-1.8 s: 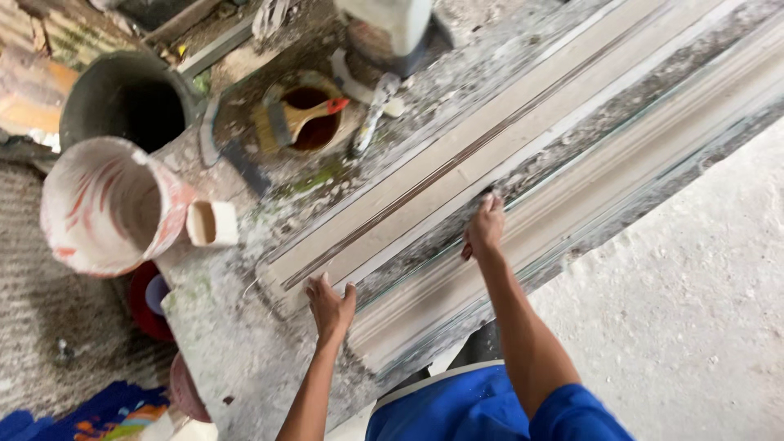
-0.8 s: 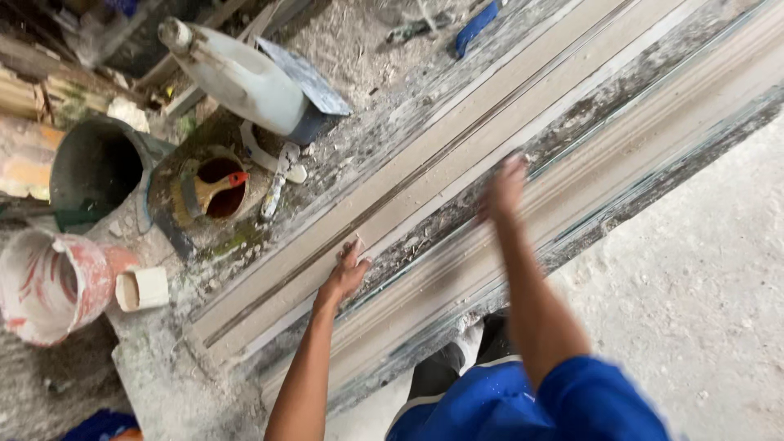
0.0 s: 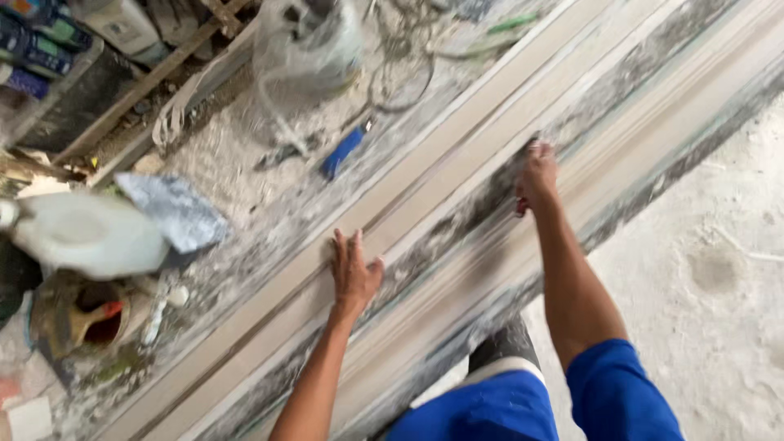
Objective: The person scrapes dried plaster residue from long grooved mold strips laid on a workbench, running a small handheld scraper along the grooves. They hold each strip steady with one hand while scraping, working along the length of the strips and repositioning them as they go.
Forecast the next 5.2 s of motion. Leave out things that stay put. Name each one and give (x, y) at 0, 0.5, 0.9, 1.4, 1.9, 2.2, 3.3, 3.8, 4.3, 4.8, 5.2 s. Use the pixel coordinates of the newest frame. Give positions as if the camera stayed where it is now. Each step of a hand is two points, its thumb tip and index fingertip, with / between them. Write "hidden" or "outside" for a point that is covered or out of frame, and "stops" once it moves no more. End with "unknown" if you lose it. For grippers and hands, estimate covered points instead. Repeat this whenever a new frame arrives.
small red-handled scraper: (528, 175) (468, 224) (620, 86) outside outside outside outside outside outside outside outside
left hand: (383, 259)/(357, 227) (428, 231)/(391, 199) (444, 199)/(400, 179) (585, 21)/outside (570, 1)/outside (592, 39)/(558, 19) (687, 78)/(642, 64) (714, 48)/(652, 54) (740, 66)/(663, 58) (757, 63)/(665, 60) (761, 61)/(665, 61)
right hand: (539, 131)/(532, 141) (478, 187)/(480, 185) (627, 34)/(617, 52) outside outside outside outside outside outside outside outside

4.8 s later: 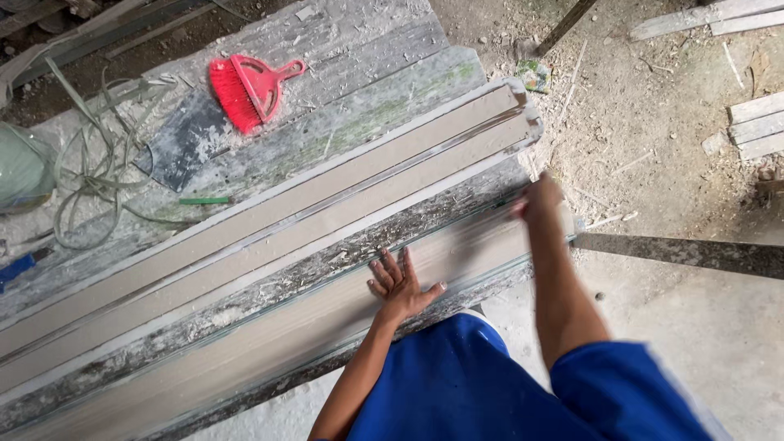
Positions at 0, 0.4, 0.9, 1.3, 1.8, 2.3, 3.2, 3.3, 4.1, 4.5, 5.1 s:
small red-handled scraper: (529, 198) (540, 199) (612, 179) (568, 175) (402, 230) (513, 183) (407, 215) (346, 240) (307, 258) (130, 334) (243, 297)
left hand: (444, 289)/(401, 250) (446, 290)/(402, 250) (437, 287)/(395, 250) (393, 279)/(341, 283) (371, 270)/(321, 282) (361, 269)/(305, 293) (272, 294)/(226, 331) (279, 292)/(231, 328) (293, 290)/(248, 314) (285, 312)/(273, 295) (109, 379)/(66, 400)
right hand: (543, 169)/(526, 178) (556, 169)/(539, 182) (598, 143)/(591, 146) (552, 190)/(538, 182) (392, 250)/(377, 246) (486, 196)/(478, 189) (382, 233)/(376, 221) (320, 260)/(318, 247) (280, 276)/(281, 263) (98, 361)/(113, 345) (222, 310)/(228, 294)

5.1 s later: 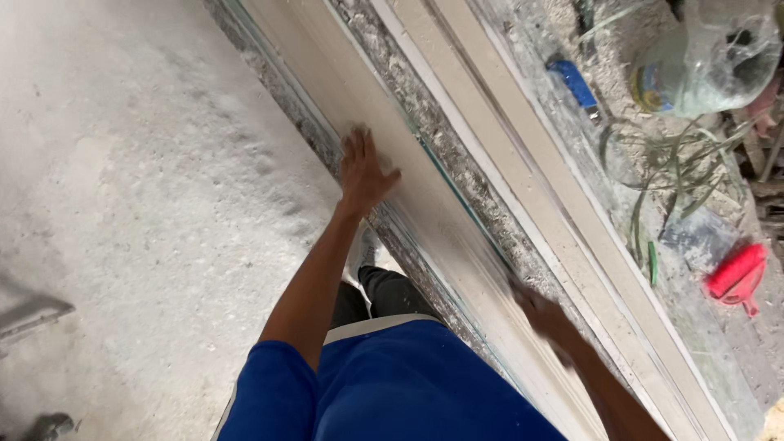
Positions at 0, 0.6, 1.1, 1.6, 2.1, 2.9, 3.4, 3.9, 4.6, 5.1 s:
small red-handled scraper: (539, 318) (408, 128) (473, 225) (352, 46) (397, 113) outside outside (351, 74) (340, 121) outside
left hand: (401, 173)/(365, 127) (401, 198)/(379, 144) (310, 40)/outside (318, 58)/outside (324, 57)/outside outside outside outside outside outside
right hand: (515, 294)/(509, 277) (377, 94)/(380, 90) (453, 201)/(454, 189) (314, 2)/(329, 16) (371, 79)/(382, 78) outside outside (333, 61)/(344, 72) (340, 93)/(351, 95) outside

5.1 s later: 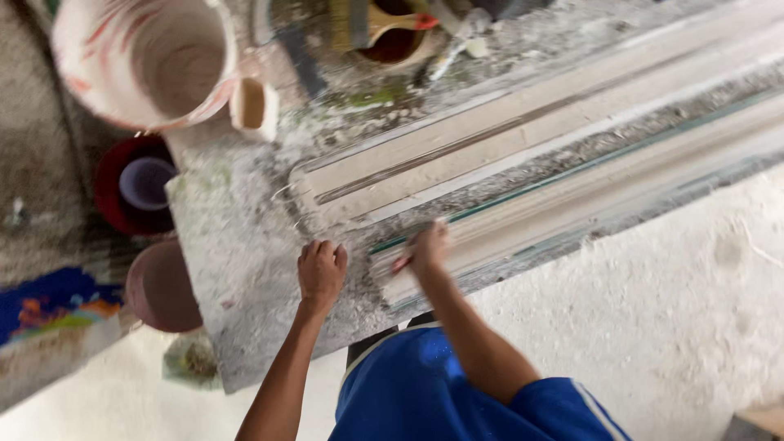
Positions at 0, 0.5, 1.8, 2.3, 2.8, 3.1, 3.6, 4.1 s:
small red-handled scraper: (416, 249) (589, 181) (682, 143) (782, 101) (628, 162) (762, 106) outside outside
left hand: (342, 248)/(335, 253) (415, 270)/(396, 237) (564, 221)/(545, 170) (610, 222)/(588, 171) (595, 215)/(592, 163) (682, 182)/(686, 128) (770, 154)/(751, 112) (749, 154)/(742, 105)
right hand: (447, 210)/(437, 213) (601, 143)/(586, 160) (705, 108)/(693, 121) outside/(774, 90) (657, 132)/(641, 138) outside/(762, 87) outside outside

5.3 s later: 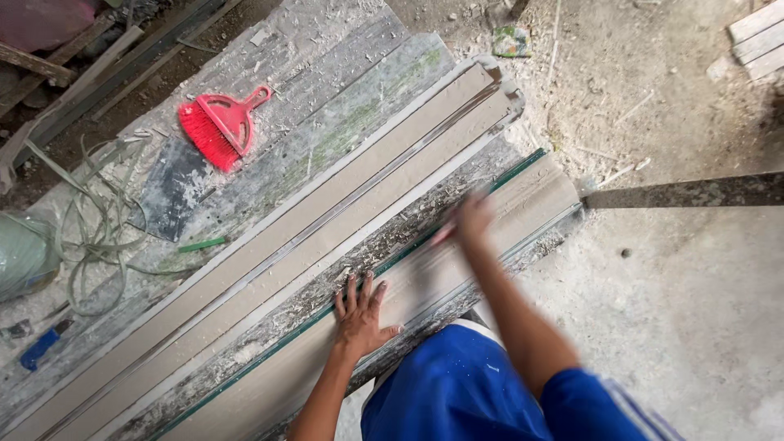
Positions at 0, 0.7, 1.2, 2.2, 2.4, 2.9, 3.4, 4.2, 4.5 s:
small red-handled scraper: (454, 222) (596, 231) (701, 149) (571, 226) (564, 225) (640, 234) (486, 274) (503, 252) (513, 244)
left hand: (402, 331)/(382, 281) (406, 323)/(387, 271) (392, 316)/(361, 282) (405, 290)/(357, 285) (423, 275)/(384, 248) (447, 290)/(402, 244) (442, 297)/(396, 249) stops
right hand: (468, 188)/(465, 198) (561, 237)/(532, 224) (678, 158)/(659, 149) (540, 237)/(528, 223) (538, 238)/(529, 226) (633, 187)/(623, 195) (517, 236)/(522, 233) (537, 200)/(546, 203) (539, 209)/(525, 216)

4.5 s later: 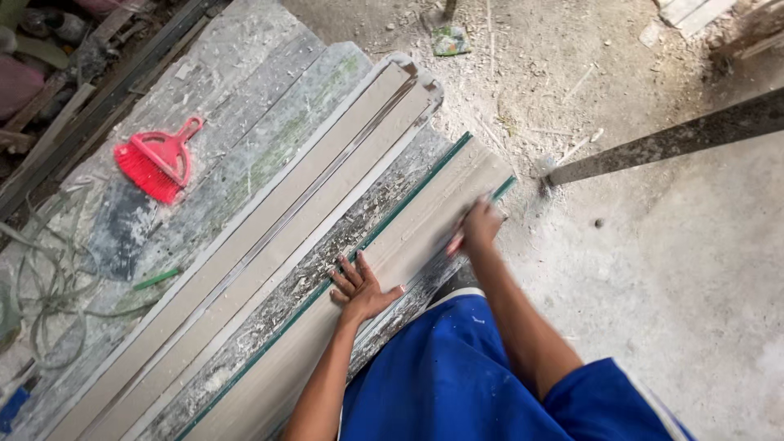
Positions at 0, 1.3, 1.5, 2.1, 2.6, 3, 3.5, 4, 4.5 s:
small red-handled scraper: (468, 229) (393, 269) (479, 178) (326, 311) (408, 240) (274, 366) (340, 303) outside (277, 383)
left hand: (406, 291)/(356, 252) (350, 297)/(345, 284) (354, 290)/(348, 276) (300, 361)/(296, 345) (306, 344)/(297, 339) (264, 398)/(256, 395) (246, 415)/(241, 405) outside outside
right hand: (485, 190)/(474, 200) (393, 284)/(382, 288) (463, 203)/(453, 200) (312, 346)/(323, 329) (375, 279)/(372, 259) (251, 405)/(261, 385) (311, 340)/(312, 311) outside (258, 405)/(267, 376)

